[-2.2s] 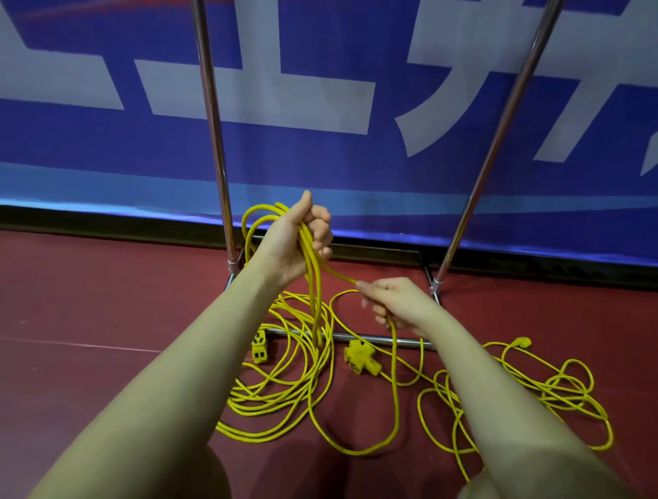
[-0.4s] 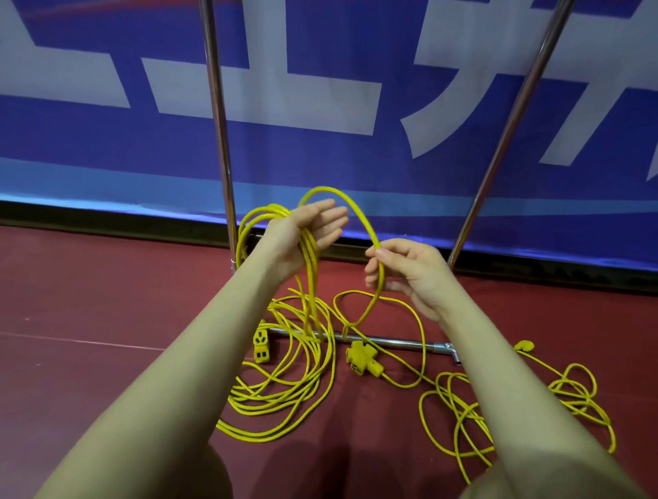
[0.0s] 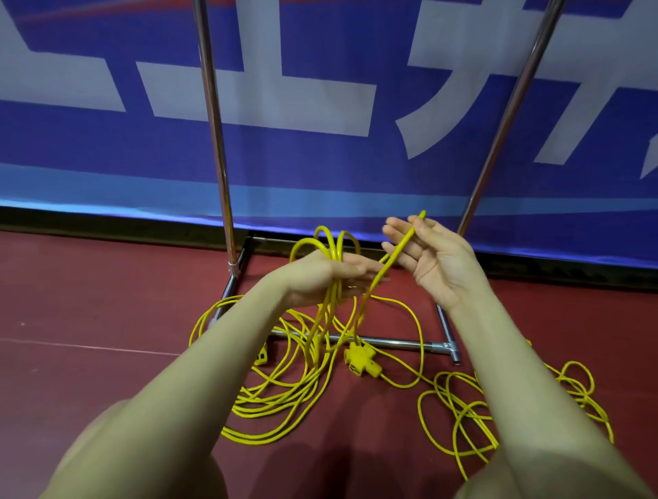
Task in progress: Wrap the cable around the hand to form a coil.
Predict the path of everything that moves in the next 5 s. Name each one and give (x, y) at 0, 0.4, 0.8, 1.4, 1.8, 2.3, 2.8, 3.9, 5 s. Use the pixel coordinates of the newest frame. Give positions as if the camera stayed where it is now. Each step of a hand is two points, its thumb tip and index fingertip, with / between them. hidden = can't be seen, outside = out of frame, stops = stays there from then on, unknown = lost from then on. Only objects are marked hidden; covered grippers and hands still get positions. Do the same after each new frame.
yellow extension cord with socket strip: (333, 286) (343, 287) (325, 260) (322, 256) (321, 258) (312, 255) (322, 257) (312, 267) (346, 287)
left hand: (364, 271)/(386, 271) (377, 268)/(380, 268) (331, 204)/(329, 198) (325, 198)/(329, 194) (322, 195)/(340, 195) (311, 190)/(331, 186) (313, 192)/(331, 185) (302, 190)/(327, 189) (384, 264)/(395, 260)
right hand: (410, 221)/(410, 220) (414, 224)/(416, 225) (355, 273)/(345, 271) (357, 259)/(348, 260) (350, 261)/(348, 264) (353, 265)/(355, 265) (359, 271)/(357, 275) (373, 275)/(376, 281) (422, 228)/(396, 238)

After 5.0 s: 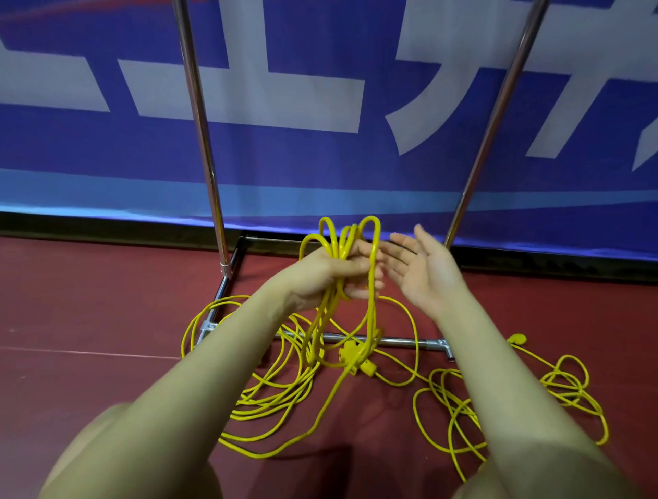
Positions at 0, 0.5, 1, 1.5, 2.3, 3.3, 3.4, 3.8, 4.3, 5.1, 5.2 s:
yellow extension cord with socket strip: (333, 288) (297, 258) (322, 285) (351, 306) (292, 259) (296, 259) (298, 261) (299, 253) (298, 248) (307, 260) (300, 260)
left hand: (372, 263)/(383, 259) (308, 204)/(320, 197) (352, 257)/(370, 261) (390, 291)/(407, 287) (307, 202)/(326, 204) (290, 193)/(308, 194) (297, 196)/(313, 196) (295, 188)/(316, 187) (291, 198)/(292, 162) (300, 186)/(310, 167) (290, 184)/(302, 167)
right hand: (411, 225)/(385, 236) (362, 255)/(352, 257) (405, 217)/(402, 211) (421, 212)/(429, 211) (369, 238)/(354, 244) (356, 269)/(353, 279) (351, 262)/(347, 275) (347, 277)/(346, 287) (341, 263)/(341, 269) (325, 255)/(326, 269) (327, 262)/(328, 284)

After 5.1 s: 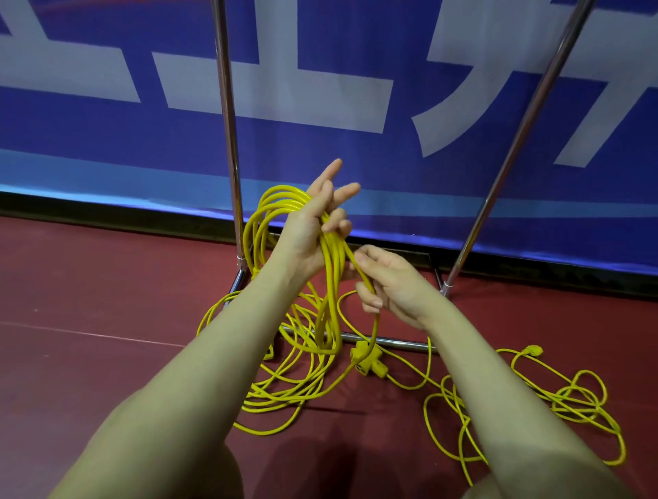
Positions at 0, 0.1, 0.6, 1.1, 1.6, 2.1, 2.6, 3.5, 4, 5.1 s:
yellow extension cord with socket strip: (333, 257) (326, 258) (303, 278) (363, 274) (343, 262) (316, 263) (346, 295) (320, 259) (314, 284) (327, 256)
left hand: (330, 184)/(342, 165) (320, 181)/(333, 164) (344, 209)/(347, 245) (385, 298)/(404, 301) (352, 207)/(350, 198) (332, 211)/(346, 204) (387, 280)/(406, 285) (333, 199)/(355, 202) (341, 207)/(355, 236) (332, 191)/(344, 196)
right hand: (351, 254)/(352, 268) (352, 261)/(352, 283) (387, 263)/(405, 266) (438, 205)/(407, 224) (401, 234)/(370, 254) (392, 244)/(383, 256) (436, 217)/(438, 214) (389, 240)/(394, 240) (424, 234)/(412, 232) (360, 256)/(345, 263)

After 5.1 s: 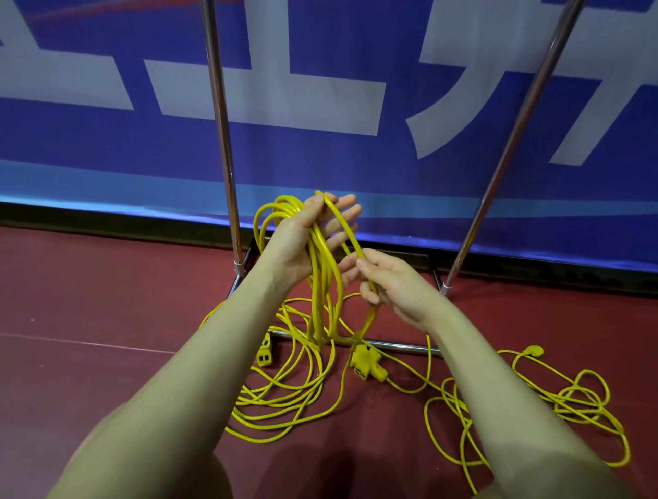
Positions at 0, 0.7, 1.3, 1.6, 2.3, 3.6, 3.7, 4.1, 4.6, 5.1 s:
yellow extension cord with socket strip: (321, 261) (327, 259) (324, 256) (320, 253) (322, 256) (305, 276) (306, 277) (348, 276) (324, 266) (308, 263)
left hand: (325, 196)/(336, 201) (330, 203)/(335, 201) (328, 195)/(340, 185) (323, 192)/(336, 182) (321, 195)/(333, 184) (319, 206)/(340, 231) (334, 225)/(345, 256) (379, 297)/(394, 301) (332, 211)/(335, 203) (310, 204)/(320, 198)
right hand: (354, 260)/(338, 268) (346, 264)/(339, 277) (336, 278)/(339, 276) (344, 285)/(348, 286) (340, 264)/(333, 273) (388, 261)/(392, 267) (402, 244)/(396, 252) (428, 210)/(397, 225) (386, 245)/(355, 260) (375, 257)/(361, 256)

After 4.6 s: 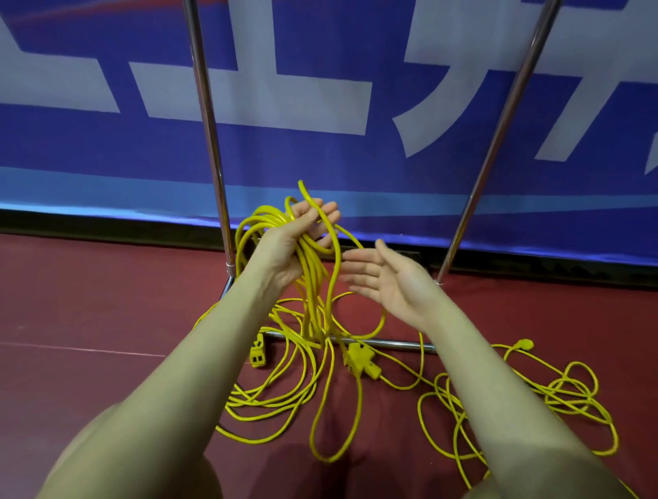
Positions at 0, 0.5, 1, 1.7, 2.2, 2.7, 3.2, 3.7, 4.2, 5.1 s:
yellow extension cord with socket strip: (311, 265) (296, 262) (309, 284) (330, 287) (298, 262) (294, 287) (308, 269) (310, 269) (305, 264) (313, 271)
left hand: (318, 211)/(321, 203) (296, 204)/(307, 198) (342, 246)/(354, 258) (359, 251)/(371, 248) (307, 208)/(325, 203) (315, 217)/(333, 237) (314, 214)/(327, 220) (322, 218)/(334, 213) (303, 208)/(313, 199) (316, 215)/(330, 208)
right hand: (373, 243)/(342, 258) (362, 255)/(348, 254) (396, 225)/(388, 221) (413, 223)/(395, 225) (374, 242)/(379, 244) (393, 240)/(381, 242) (337, 272)/(336, 272) (339, 267)/(334, 282) (339, 272)/(349, 267) (343, 267)/(343, 273)

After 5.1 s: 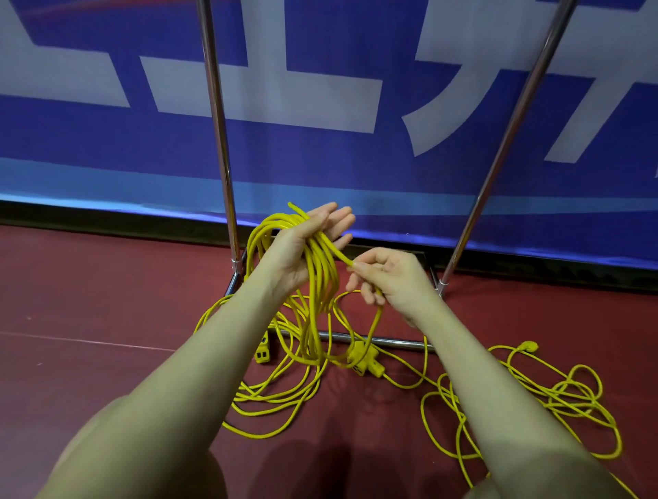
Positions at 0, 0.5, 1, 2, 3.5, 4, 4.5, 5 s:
yellow extension cord with socket strip: (322, 268) (320, 260) (305, 261) (322, 268) (312, 249) (326, 264) (309, 260) (284, 263)
left hand: (326, 212)/(340, 206) (322, 201)/(335, 198) (302, 193)/(312, 195) (289, 177)/(312, 189) (246, 183)/(254, 187) (288, 191)/(284, 203) (260, 177)/(271, 193) (260, 171)/(274, 181)
right hand: (352, 264)/(352, 271) (356, 268)/(359, 268) (357, 288)/(360, 307) (331, 281)/(314, 291) (354, 300)/(374, 305) (409, 258)/(417, 298) (357, 285)/(353, 313) (375, 292)/(372, 311)

